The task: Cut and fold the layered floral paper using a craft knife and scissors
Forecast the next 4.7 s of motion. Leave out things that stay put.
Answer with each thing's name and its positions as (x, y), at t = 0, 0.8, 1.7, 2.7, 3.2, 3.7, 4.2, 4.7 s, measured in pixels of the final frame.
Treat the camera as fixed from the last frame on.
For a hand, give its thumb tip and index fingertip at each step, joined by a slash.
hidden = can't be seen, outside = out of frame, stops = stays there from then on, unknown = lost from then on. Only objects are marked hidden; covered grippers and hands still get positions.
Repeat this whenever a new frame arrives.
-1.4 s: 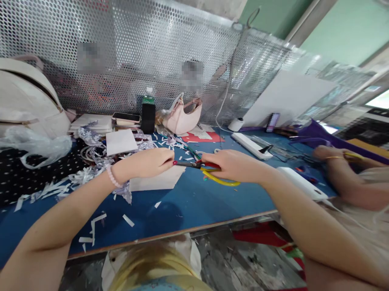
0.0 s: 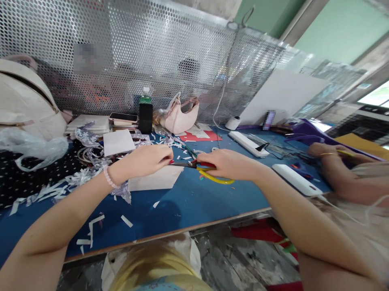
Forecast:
left hand: (170, 159)/(168, 164) (173, 157)/(169, 162) (174, 160)/(170, 166) (172, 159)/(169, 166) (171, 158)/(169, 166) (169, 151)/(167, 157) (175, 157)/(170, 161) (174, 157)/(168, 163)

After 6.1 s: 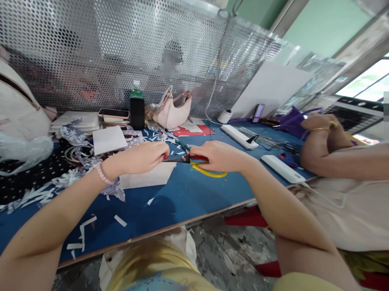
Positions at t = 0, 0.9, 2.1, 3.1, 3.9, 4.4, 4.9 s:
scissors with red and yellow handles: (192, 162) (189, 163) (189, 163) (187, 162) (186, 162) stops
right hand: (194, 164)/(195, 162) (191, 164)/(192, 163) (191, 164)/(191, 161) (187, 164)/(188, 161) (184, 166)/(187, 160) (181, 165)/(186, 158) (180, 166)/(184, 157)

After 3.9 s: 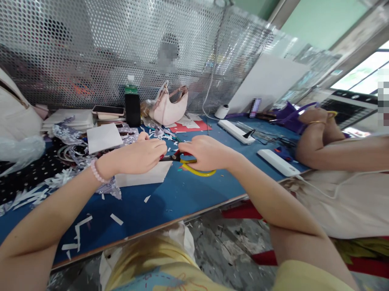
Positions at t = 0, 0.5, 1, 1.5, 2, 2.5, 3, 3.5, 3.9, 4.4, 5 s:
scissors with red and yellow handles: (182, 159) (181, 159) (180, 159) (180, 160) (178, 161) (178, 161) (197, 157) (185, 148) (165, 156) stops
layered purple floral paper with white back: (143, 175) (143, 174) (143, 173) (143, 174) (143, 174) (143, 173) (144, 171) (157, 154) (151, 175) stops
left hand: (158, 154)/(156, 162) (157, 153)/(153, 160) (158, 153)/(154, 160) (158, 154)/(155, 161) (159, 153)/(154, 160) (158, 150)/(154, 158) (150, 141)/(156, 141) (159, 155)/(155, 156) (142, 198)/(150, 191) (133, 193)/(147, 189) (133, 194)/(145, 191)
right hand: (180, 163)/(183, 157) (177, 163)/(182, 155) (176, 163)/(180, 154) (173, 166)/(179, 154) (168, 167)/(176, 152) (170, 168)/(178, 153) (187, 162)/(197, 155) (179, 149)/(185, 147) (164, 158)/(165, 154) (157, 165)/(153, 162) (186, 149)/(185, 147)

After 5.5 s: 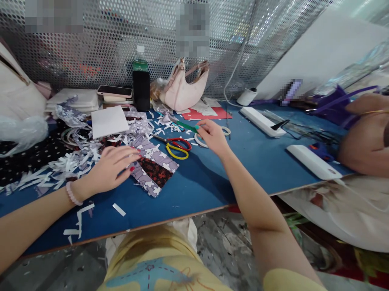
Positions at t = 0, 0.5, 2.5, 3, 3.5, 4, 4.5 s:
green craft knife: (191, 129) (176, 154) hidden (172, 165) (168, 167) (171, 164) (179, 175)
left hand: (130, 168)/(140, 160) (127, 158)/(132, 153) (133, 170)/(144, 166) stops
right hand: (194, 130)/(192, 129) (187, 147)/(176, 155) unknown

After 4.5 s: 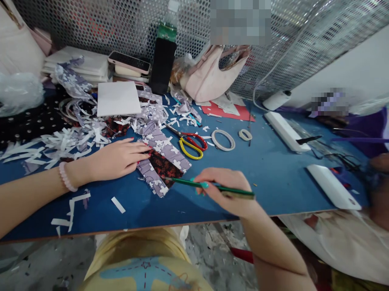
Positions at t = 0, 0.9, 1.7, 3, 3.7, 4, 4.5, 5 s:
green craft knife: (210, 188) (207, 205) (206, 176) (204, 175) (204, 176) (205, 181) (199, 185) (193, 181)
left hand: (138, 161)/(150, 158) (139, 162)/(151, 158) (139, 162)/(151, 159) (139, 162)/(150, 158) (139, 162)/(150, 158) (139, 162)/(150, 158) (138, 171)/(151, 158) (139, 170)/(151, 158)
right hand: (201, 178)/(194, 186) (198, 195)/(191, 201) (198, 180)/(191, 182) (199, 183)/(190, 182) (197, 184)/(190, 184) (192, 185)/(187, 190) (192, 199)/(181, 192) (186, 188)/(178, 187)

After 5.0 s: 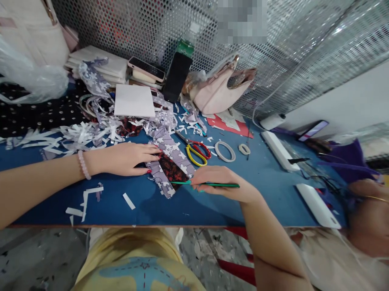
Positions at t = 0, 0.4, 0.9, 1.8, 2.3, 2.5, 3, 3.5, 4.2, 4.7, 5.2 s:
layered purple floral paper with white back: (171, 168) (170, 168) (171, 168) (169, 168) (169, 168) (168, 165) (166, 162) (161, 156) (159, 154) (164, 160) (168, 163)
green craft knife: (205, 184) (218, 184) (206, 184) (204, 178) (211, 172) (212, 173) (202, 172) (204, 172) (208, 176) (205, 171) (205, 172)
left hand: (149, 170)/(160, 160) (148, 170)/(159, 160) (149, 170)/(159, 160) (148, 169)/(159, 160) (149, 168)/(159, 159) (149, 167)/(158, 158) (152, 167)/(155, 156) (142, 162)/(153, 152) (139, 161)/(155, 152) (150, 166)/(155, 156) (153, 169)/(159, 158)
right hand: (199, 190)/(190, 189) (209, 191)/(198, 189) (200, 191)/(188, 189) (199, 185)/(190, 184) (207, 180)/(196, 179) (210, 177)/(197, 176) (206, 177)/(187, 175) (207, 179)/(190, 174) (216, 187)/(190, 178) (200, 179)/(189, 173) (198, 179)/(188, 176)

